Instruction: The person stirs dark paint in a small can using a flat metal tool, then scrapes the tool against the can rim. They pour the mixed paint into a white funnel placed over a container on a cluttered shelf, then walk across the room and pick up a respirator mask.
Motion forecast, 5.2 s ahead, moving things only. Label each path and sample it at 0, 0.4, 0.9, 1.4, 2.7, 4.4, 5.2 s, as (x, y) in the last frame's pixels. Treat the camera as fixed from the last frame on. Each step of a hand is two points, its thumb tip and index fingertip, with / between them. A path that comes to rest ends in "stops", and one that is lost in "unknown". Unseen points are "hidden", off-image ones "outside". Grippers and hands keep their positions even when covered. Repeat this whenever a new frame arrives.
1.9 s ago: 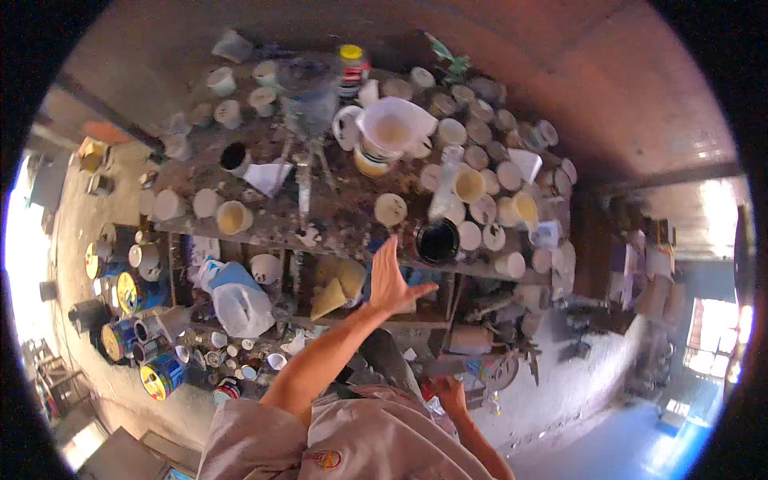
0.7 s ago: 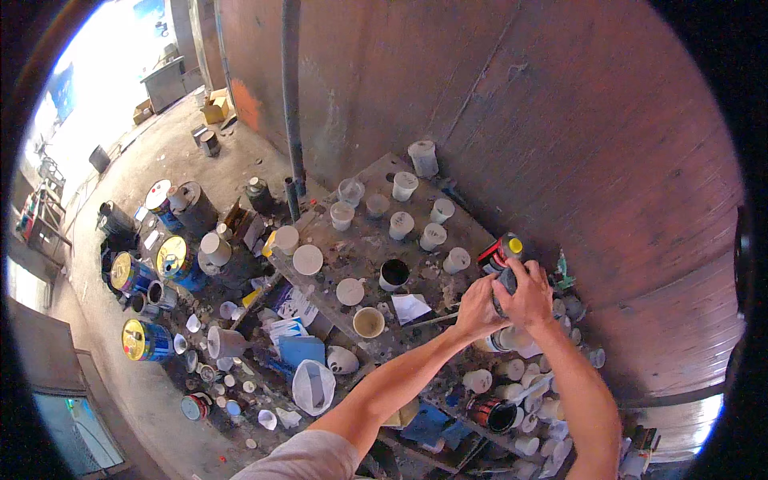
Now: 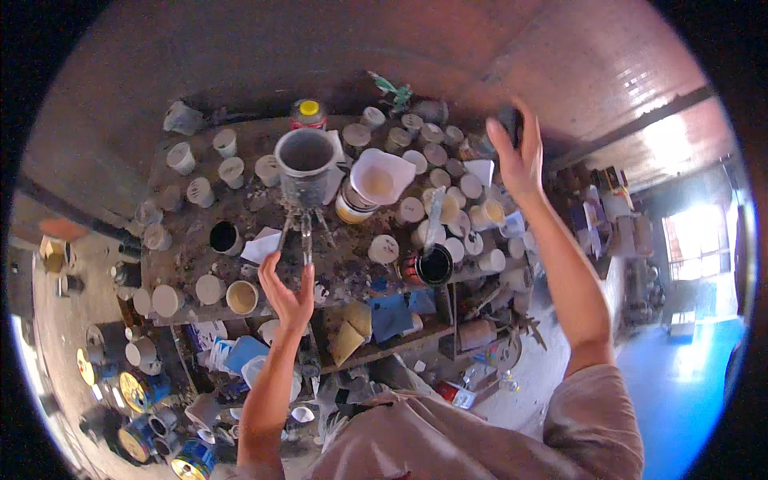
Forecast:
spray gun with gray cup: (305, 186) (280, 189) (303, 262) (218, 427) (289, 181) (305, 186) (305, 186)
dark round spray cup lid: (509, 126) (466, 244) (460, 237) stops
translucent plastic bag of strainers: (262, 374) (262, 374) (262, 374) (262, 374) (262, 374) (279, 389) (334, 370)
white paper cone strainer: hidden hidden hidden hidden hidden (271, 384) (304, 367)
left hand: (311, 268)/(276, 251) (311, 243)/(293, 235) (305, 278)/(291, 271) (267, 429)/(268, 434) (292, 240)/(288, 244) (268, 420)/(259, 419) (281, 384)/(290, 374)
right hand: (490, 131)/(511, 105) (451, 249)/(478, 234) (459, 242)/(472, 226) (495, 252)/(501, 240) (492, 358)/(493, 354) (284, 399)/(273, 394) (312, 369)/(304, 364)

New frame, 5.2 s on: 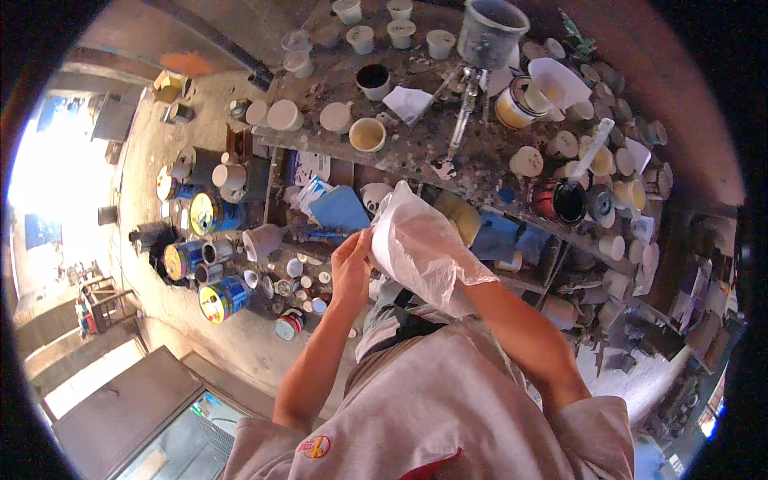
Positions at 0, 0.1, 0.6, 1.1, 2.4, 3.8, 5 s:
translucent plastic bag of strainers: (422, 250) (424, 248) (429, 245) (424, 246) (339, 221) (348, 215) (348, 215)
white paper cone strainer: (390, 240) (392, 238) hidden hidden outside (504, 4) (504, 4)
small red can of dark paint: (559, 200) (559, 200) (559, 200) (559, 200) (559, 200) (561, 204) (470, 107)
flat metal stirring stick: (592, 152) (592, 152) (592, 152) (592, 152) hidden (623, 206) (707, 129)
left hand: (362, 233)/(376, 229) (365, 233)/(378, 229) (376, 235)/(385, 229) (390, 247)/(390, 231) (395, 201)/(368, 187) (563, 229)/(550, 174) (498, 152)/(413, 61)
right hand: (399, 242)/(392, 234) (399, 254)/(391, 232) (403, 245)/(400, 235) (397, 249)/(390, 230) (540, 15)/(538, 3) (610, 210)/(610, 212) unknown

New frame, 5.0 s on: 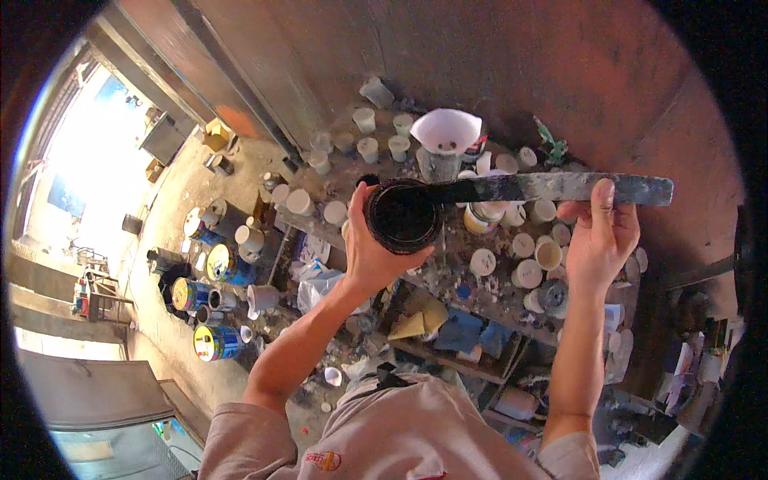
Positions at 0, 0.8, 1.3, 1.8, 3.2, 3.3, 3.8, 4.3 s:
small red can of dark paint: (402, 216) (392, 118) (405, 109) (406, 106) (400, 98) stops
flat metal stirring stick: (552, 188) (545, 122) (517, 107) (513, 102) (542, 99) (543, 100) (545, 101) (549, 103)
left hand: (424, 248)/(365, 185) (405, 150)/(358, 89) (403, 140)/(390, 74) (400, 135)/(400, 71) (400, 129)/(416, 68) (401, 129)/(417, 68) (402, 129)/(425, 70) (402, 130)/(432, 72)
right hand: (606, 186)/(595, 186) (595, 121)/(588, 129) (511, 106)/(516, 113) (506, 100)/(511, 108) (531, 97)/(533, 100) (531, 97)/(534, 101) (534, 98)/(537, 102) (539, 98)/(540, 103)

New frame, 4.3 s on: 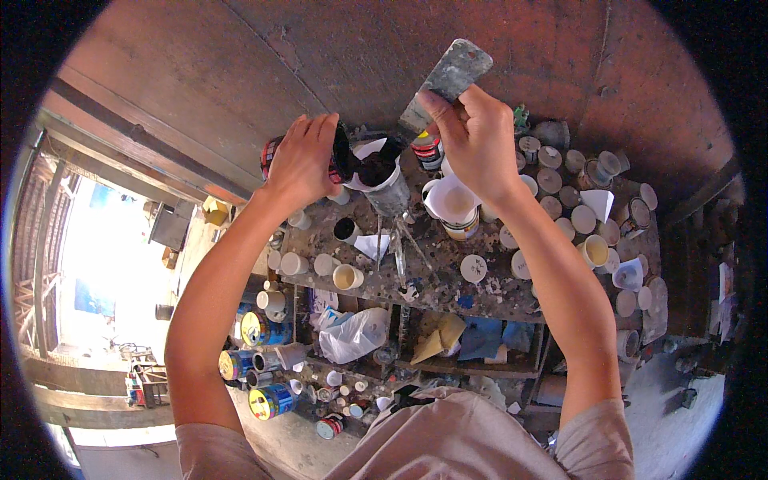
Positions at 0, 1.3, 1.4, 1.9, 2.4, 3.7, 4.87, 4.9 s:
small red can of dark paint: (306, 156) (306, 136) (310, 132) (323, 120) (319, 119) (298, 178) (519, 299) (519, 298)
flat metal stirring stick: (436, 97) (445, 98) (449, 100) (464, 108) (466, 113) (452, 148) (533, 249) (532, 251)
left hand: (332, 182)/(332, 116) (341, 158)/(368, 117) (347, 151)/(372, 118) (358, 151)/(384, 123) (358, 150)/(386, 121) (320, 186)/(273, 142) (527, 320)/(503, 278) (527, 319)/(503, 277)
right hand: (423, 98)/(432, 99) (431, 102)/(440, 106) (434, 103)/(440, 106) (446, 114)/(452, 116) (450, 119)/(455, 119) (517, 141)/(516, 156) (541, 246)/(542, 244) (540, 247)/(542, 245)

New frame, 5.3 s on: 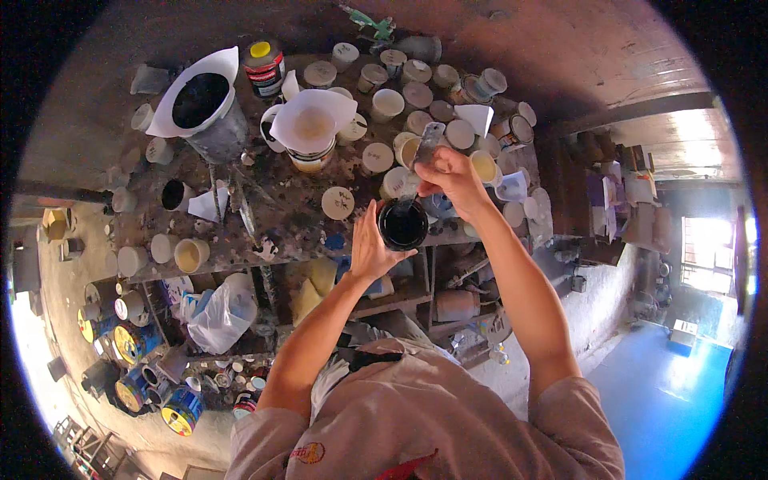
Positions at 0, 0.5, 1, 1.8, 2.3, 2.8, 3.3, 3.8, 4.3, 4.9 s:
spray gun with gray cup: (223, 139) (223, 139) (226, 146) (247, 142) (248, 172) (288, 229) (366, 225) (326, 225) (288, 243) (323, 237)
dark round spray cup lid: (440, 203) (440, 203) (440, 203) (440, 203) (440, 203) hidden hidden hidden (438, 184) (389, 244)
white paper cone strainer: (197, 97) (197, 97) (210, 96) (194, 86) (141, 111) (267, 237) (423, 242) (405, 219) (399, 235) (399, 235)
left hand: (413, 250)/(375, 201) (404, 268)/(357, 216) (259, 188)/(249, 206) (276, 194)/(271, 195) (277, 226)/(265, 235) (309, 267)/(301, 269) (355, 275)/(343, 278) (333, 273)/(325, 273) (307, 290)/(299, 295) (324, 292)/(314, 294)
right hand: (418, 167)/(417, 161) (472, 129)/(472, 122) (234, 50)/(257, 46) (250, 51)/(256, 52) (231, 46)/(235, 48) (349, 161)/(350, 160) (449, 207)/(448, 202) (444, 202)/(446, 210) (420, 190)/(461, 184) (401, 275)/(408, 189)

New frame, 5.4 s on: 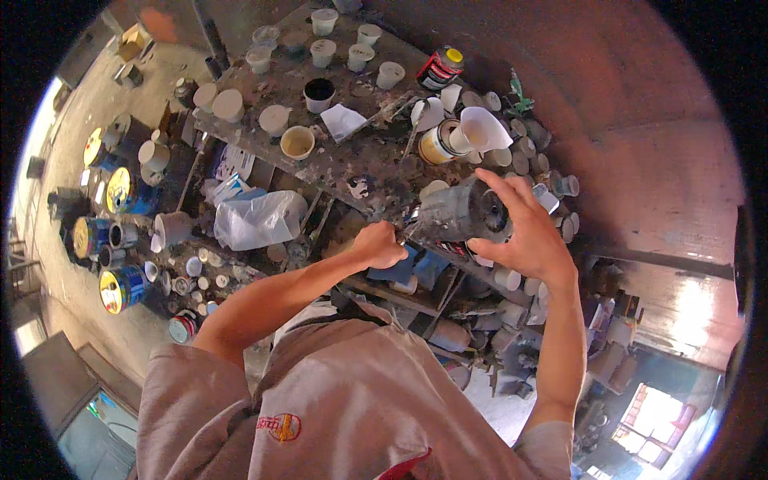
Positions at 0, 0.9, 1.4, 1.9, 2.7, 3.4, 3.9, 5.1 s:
spray gun with gray cup: (446, 216) (436, 193) (417, 104) (419, 95) (410, 121) hidden hidden hidden
dark round spray cup lid: (491, 210) (447, 184) (439, 78) (445, 64) hidden hidden hidden hidden
left hand: (400, 254)/(385, 252) (406, 242)/(394, 240) (406, 167)/(396, 169) (394, 169)/(377, 153) (260, 330)/(260, 327) (324, 401)/(327, 398) (326, 408)/(330, 403) outside
right hand: (480, 244)/(486, 175) (434, 205)/(449, 142) (435, 110)/(445, 54) (442, 92)/(456, 47) (400, 79)/(420, 28) (262, 369)/(253, 358) (200, 330)/(197, 325) outside

